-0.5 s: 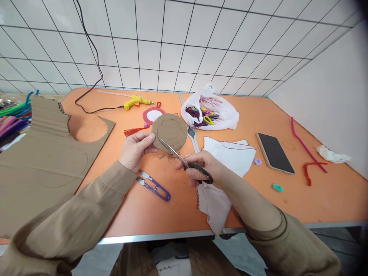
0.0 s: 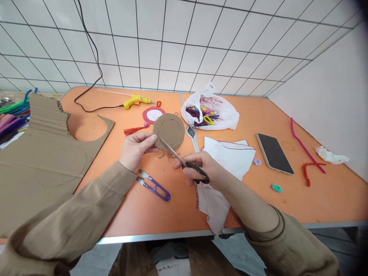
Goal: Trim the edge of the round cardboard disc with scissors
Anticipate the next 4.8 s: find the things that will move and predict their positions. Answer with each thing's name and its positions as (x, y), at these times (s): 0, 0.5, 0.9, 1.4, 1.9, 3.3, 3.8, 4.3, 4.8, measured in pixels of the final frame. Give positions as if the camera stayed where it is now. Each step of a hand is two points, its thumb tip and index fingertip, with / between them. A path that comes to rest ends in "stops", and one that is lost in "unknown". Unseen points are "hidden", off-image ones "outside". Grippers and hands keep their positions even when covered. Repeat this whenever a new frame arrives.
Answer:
right hand: (179, 172)/(176, 169) (174, 176)/(173, 170) (172, 179)/(175, 171) (173, 178)/(177, 173) (173, 177)/(177, 174) (178, 172)/(186, 174) (177, 175)/(177, 174) (174, 178)/(180, 175) (181, 174)/(177, 173)

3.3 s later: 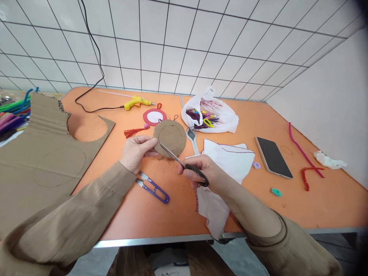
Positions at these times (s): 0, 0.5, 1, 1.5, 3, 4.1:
right hand: (178, 174)/(186, 177) (177, 176)/(177, 176) (174, 179)/(180, 177) (181, 176)/(177, 175) stops

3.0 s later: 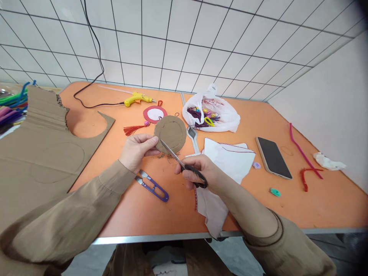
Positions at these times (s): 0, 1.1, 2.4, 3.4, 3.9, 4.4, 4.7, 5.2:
round cardboard disc: (170, 135) (172, 132) (175, 156) (181, 172) (183, 182) (180, 160) (157, 126) (150, 130)
black-handled scissors: (182, 164) (183, 163) (198, 145) hidden hidden (187, 188) (189, 144) (185, 151)
left hand: (164, 137)/(161, 142) (163, 136)/(160, 139) (169, 145)/(172, 145) (168, 163)/(173, 163) (168, 169)/(174, 172) (168, 152)/(173, 151) (153, 130)/(153, 126) (153, 134)/(151, 122)
right hand: (177, 177)/(178, 174) (179, 173)/(177, 174) (185, 158)/(184, 151) unknown

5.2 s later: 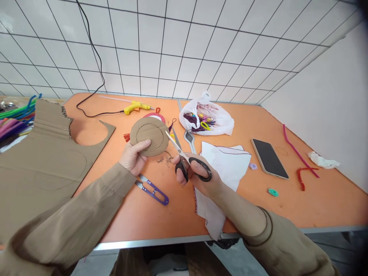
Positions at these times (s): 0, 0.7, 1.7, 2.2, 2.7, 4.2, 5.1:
black-handled scissors: (182, 155) (179, 158) stops
left hand: (152, 140)/(150, 128) (149, 137)/(145, 125) (149, 137)/(144, 122) (149, 137)/(144, 123) (152, 138)/(144, 123) (151, 140)/(145, 125) (146, 136)/(146, 126)
right hand: (191, 162)/(175, 164) (186, 162)/(172, 169) (185, 163)/(172, 170) (184, 163)/(173, 170) (179, 165)/(174, 171) (180, 164)/(174, 171) (183, 164)/(173, 172)

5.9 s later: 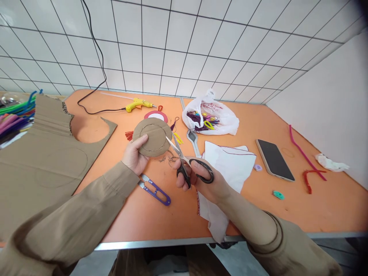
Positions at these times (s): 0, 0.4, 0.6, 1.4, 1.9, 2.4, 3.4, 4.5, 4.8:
round cardboard disc: (152, 137) (151, 134) (151, 134) (151, 135) (152, 136) (154, 137) (166, 167) (167, 129) (169, 133)
black-handled scissors: (182, 156) (182, 158) (181, 159) (183, 159) (184, 160) (184, 161) (188, 153) (188, 165) (191, 166)
left hand: (149, 134)/(152, 127) (147, 132)/(149, 125) (147, 132)/(149, 124) (152, 134)/(149, 125) (157, 136)/(154, 129) (157, 137)/(155, 129) (168, 160)/(174, 155) (162, 142)/(162, 142) (160, 142)/(162, 142)
right hand: (190, 162)/(177, 168) (188, 163)/(176, 170) (187, 163)/(176, 171) (188, 162)/(177, 170) (189, 161)/(178, 170) (189, 161)/(178, 171) (181, 165)/(180, 155) (185, 178)/(180, 168) (192, 175)/(181, 169)

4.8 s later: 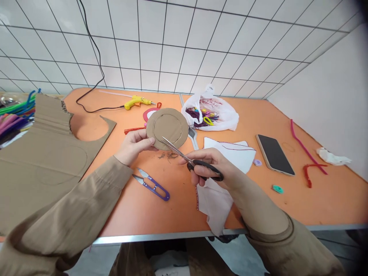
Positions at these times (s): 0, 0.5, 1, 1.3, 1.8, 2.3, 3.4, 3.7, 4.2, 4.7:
round cardboard disc: (167, 129) (170, 140) (171, 136) (171, 136) (170, 136) (169, 133) (169, 137) stops
black-handled scissors: (189, 161) (188, 164) (183, 165) (183, 165) (184, 165) (184, 163) (181, 166) stops
left hand: (158, 138)/(160, 139) (159, 137)/(155, 145) (161, 137)/(155, 144) (161, 137)/(156, 145) (162, 138)/(156, 145) (159, 136)/(154, 142) (163, 138)/(159, 147) stops
right hand: (190, 170)/(179, 164) (189, 172)/(179, 167) (180, 176)/(174, 168) (180, 176)/(174, 168) (180, 174)/(176, 170) (181, 176)/(178, 169) (176, 176)/(172, 172) (176, 177)/(172, 174) (177, 180)/(170, 173) (174, 183)/(175, 181)

